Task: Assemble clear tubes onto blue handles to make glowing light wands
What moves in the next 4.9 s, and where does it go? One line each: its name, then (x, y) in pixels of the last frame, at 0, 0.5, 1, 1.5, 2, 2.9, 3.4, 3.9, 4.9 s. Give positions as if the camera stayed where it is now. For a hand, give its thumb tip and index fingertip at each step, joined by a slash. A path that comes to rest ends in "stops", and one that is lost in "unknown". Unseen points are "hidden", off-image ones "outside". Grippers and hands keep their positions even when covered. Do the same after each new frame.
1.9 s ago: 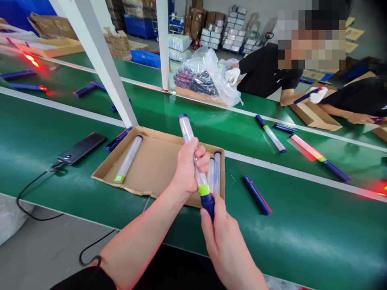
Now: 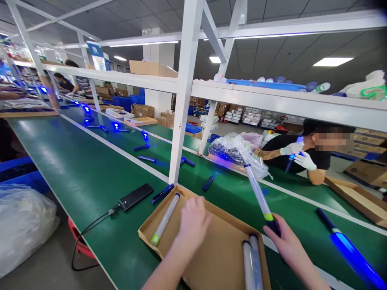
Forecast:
light wand with clear tube and blue handle: (261, 200) outside stops
clear tube with green band: (166, 219) (171, 211) (208, 212) (243, 236) (245, 238) (269, 250) (271, 249) (272, 247) outside
blue wand handle: (208, 184) (220, 187) (250, 220) outside outside outside outside outside (324, 245)
clear tube with green band: (249, 267) (249, 267) (249, 267) (249, 267) (249, 267) (249, 267) (249, 267) (249, 267) (234, 228)
blue wand handle: hidden hidden hidden hidden (251, 210) (251, 210) (251, 210) (251, 210) (288, 223)
left hand: (212, 220)/(206, 206) (172, 212)/(171, 208) (213, 196)/(209, 203) (232, 209)/(241, 217) (228, 208)/(241, 217) (261, 233)/(290, 258) unknown
right hand: (265, 227)/(265, 218) (228, 188)/(231, 187) (238, 218)/(239, 217) outside outside outside unknown

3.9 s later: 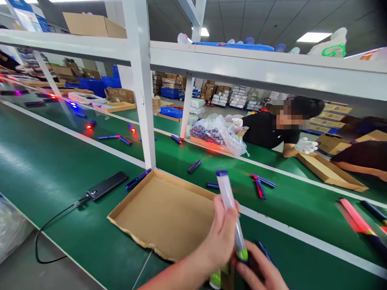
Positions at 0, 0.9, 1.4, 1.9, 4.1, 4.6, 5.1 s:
clear tube with green band: (232, 214) outside stops
blue wand handle: (249, 267) (277, 205) (277, 205) (277, 205) hidden hidden hidden
clear tube with green band: (216, 270) (192, 202) (197, 214) (202, 222) (246, 227) (260, 176) (302, 214)
blue wand handle: (215, 187) (247, 191) (240, 222) outside hidden (285, 201) (325, 222)
clear tube with green band: (225, 232) (225, 232) (225, 232) (225, 232) (225, 232) (225, 232) (212, 224)
blue wand handle: hidden hidden hidden hidden (219, 174) (219, 174) (249, 184)
left hand: (232, 209)/(233, 207) (198, 182)/(203, 185) (196, 182)/(202, 184) (190, 183)/(200, 185) (262, 235)/(268, 225) (226, 237)/(224, 223) (214, 224)/(212, 209)
right hand: (239, 241)/(233, 228) (244, 187)/(250, 180) unknown

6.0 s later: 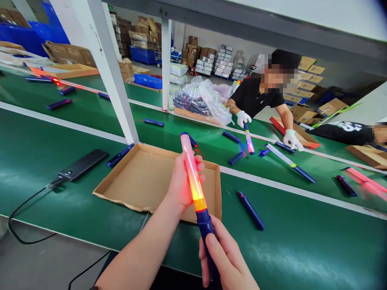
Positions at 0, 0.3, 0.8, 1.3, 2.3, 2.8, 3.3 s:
clear tube with green band: (193, 172) (188, 171) (187, 175) (179, 176) (255, 190) (222, 162) hidden
blue wand handle: (209, 244) (207, 243) (204, 249) (204, 251) hidden hidden (208, 184)
left hand: (189, 150)/(194, 154) (183, 149)/(188, 154) (178, 154)/(186, 156) (167, 156)/(177, 162) (248, 188)/(262, 205) unknown
right hand: (208, 231)/(199, 215) (206, 229)/(197, 219) (202, 231)/(201, 226) (201, 228)/(189, 235) unknown

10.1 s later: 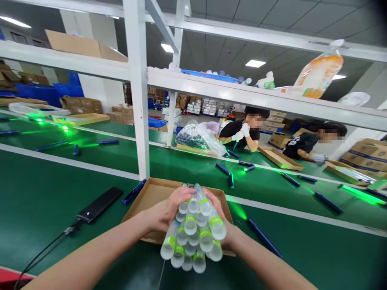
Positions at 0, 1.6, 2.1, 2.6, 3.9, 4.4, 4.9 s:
bundle of clear tubes: (195, 226) (185, 215) stops
clear tube with green band: hidden hidden (213, 193) (179, 198) (193, 184) (197, 190) (226, 179)
blue wand handle: hidden (278, 190) (268, 223) (212, 249) (209, 229) (214, 233) (225, 226)
left hand: (185, 233)/(192, 199) (196, 190)/(192, 193) (206, 183)/(209, 188) (180, 186)/(178, 191) (187, 181)/(184, 190) (191, 183)/(190, 190) unknown

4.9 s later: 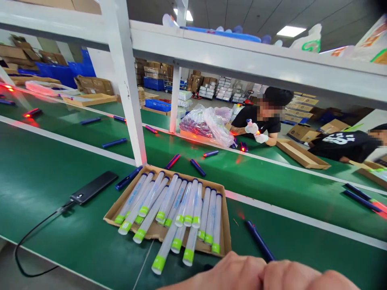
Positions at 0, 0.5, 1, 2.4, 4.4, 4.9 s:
clear tube with green band: (224, 179) (246, 171) (258, 166) (264, 183) hidden hidden
blue wand handle: (206, 250) (223, 247) (265, 186) (272, 200) hidden hidden
clear tube with green band: hidden hidden (183, 195) (166, 193) (241, 157) (294, 173)
blue wand handle: (198, 168) (198, 168) (198, 168) (192, 266) (263, 200) (303, 193)

